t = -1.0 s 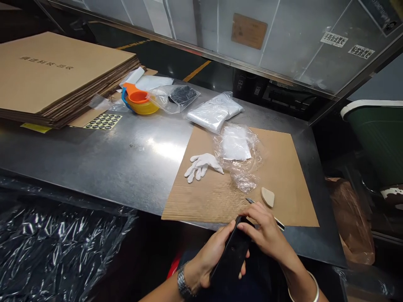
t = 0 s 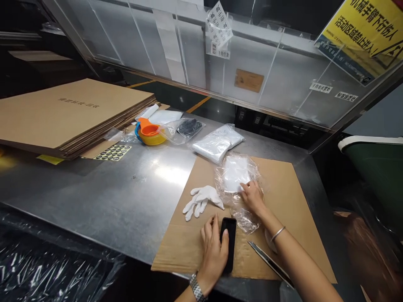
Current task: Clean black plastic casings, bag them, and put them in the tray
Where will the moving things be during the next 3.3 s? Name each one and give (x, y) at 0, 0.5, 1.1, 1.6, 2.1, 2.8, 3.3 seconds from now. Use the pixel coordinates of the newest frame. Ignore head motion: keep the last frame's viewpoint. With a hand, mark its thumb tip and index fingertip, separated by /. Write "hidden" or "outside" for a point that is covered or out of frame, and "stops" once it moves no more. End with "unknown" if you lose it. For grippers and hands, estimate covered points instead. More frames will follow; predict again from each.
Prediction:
black plastic casing: (229, 243) (228, 244) (226, 245) (226, 245) (226, 245) (232, 297) (232, 283)
small clear plastic bag: hidden (236, 173) (236, 176) (241, 182) (237, 207) (226, 242) (223, 262)
left hand: (224, 230)/(218, 214) (227, 222)/(225, 208) (242, 199)/(244, 189) (241, 187)/(242, 189) (225, 205)/(232, 198) (216, 248)/(222, 245) (230, 294)/(238, 284)
right hand: (240, 191)/(241, 187) (238, 191)/(241, 190) (242, 184)/(246, 186) (248, 187)/(251, 192) (248, 220)/(246, 215) outside (245, 297)/(241, 291)

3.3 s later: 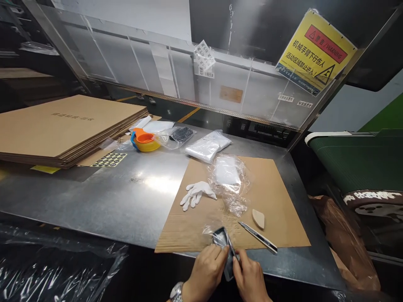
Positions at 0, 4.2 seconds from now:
left hand: (223, 253)/(229, 247) (220, 224)/(224, 215)
right hand: (236, 257)/(233, 257) (251, 225)/(248, 215)

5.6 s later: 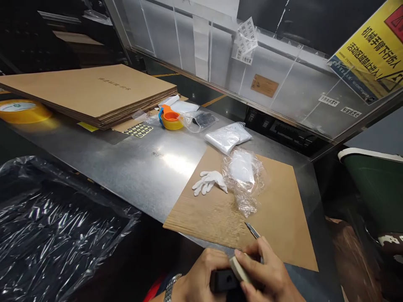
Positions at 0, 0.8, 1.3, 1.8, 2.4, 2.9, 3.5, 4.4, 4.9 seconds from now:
black plastic casing: (225, 281) (216, 251) (222, 269) (224, 266) (223, 247) (229, 258) (235, 270) (233, 269) (209, 231)
beige wedge-shaped eraser block: (240, 271) (235, 255) (232, 247) (231, 245) (225, 283) (274, 225) stops
left hand: (239, 296)/(229, 289) (218, 229)/(227, 210) (222, 230)/(231, 281) (226, 227)/(241, 235) (223, 222)/(233, 237) (236, 238)/(236, 222) (244, 274)/(250, 255) (241, 259)/(246, 258) (201, 212)/(218, 220)

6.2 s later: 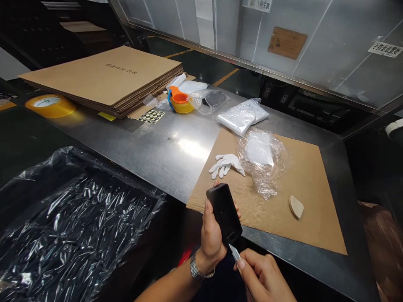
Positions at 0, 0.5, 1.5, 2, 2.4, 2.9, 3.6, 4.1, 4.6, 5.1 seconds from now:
black plastic casing: (224, 214) (213, 215) (215, 213) (224, 215) (225, 217) (225, 218) (231, 220) (232, 221) (232, 220) (231, 217)
metal utility knife: (240, 263) (243, 256) (243, 249) (260, 243) (262, 248) (261, 249) (267, 248) (260, 250) (264, 250) (248, 275)
left hand: (208, 198)/(217, 185) (192, 205)/(200, 186) (197, 203)/(204, 188) (211, 196)/(230, 198) (212, 197)/(222, 187) (212, 199)/(222, 187) (221, 196)/(233, 193) (223, 197)/(230, 191) (220, 197)/(232, 190) (219, 199)/(240, 209)
right hand: (235, 259)/(240, 284) (247, 263)/(239, 249) (253, 261)/(242, 242) (263, 257)/(255, 236) (259, 261)/(258, 241) (259, 260)/(258, 242) (265, 255)/(267, 268) (257, 253)/(261, 264) (259, 252)/(253, 271) (244, 271)/(235, 258)

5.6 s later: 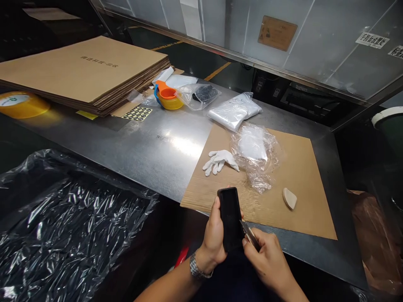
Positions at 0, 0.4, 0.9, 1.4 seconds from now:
metal utility knife: (251, 237) (256, 238) (256, 244) (283, 206)
left hand: (219, 196)/(239, 206) (224, 197)/(243, 216) (228, 197)/(248, 213) (227, 198)/(244, 211)
right hand: (245, 239)/(254, 252) (249, 241)/(256, 254) (248, 245)/(257, 260) (281, 211)/(280, 203)

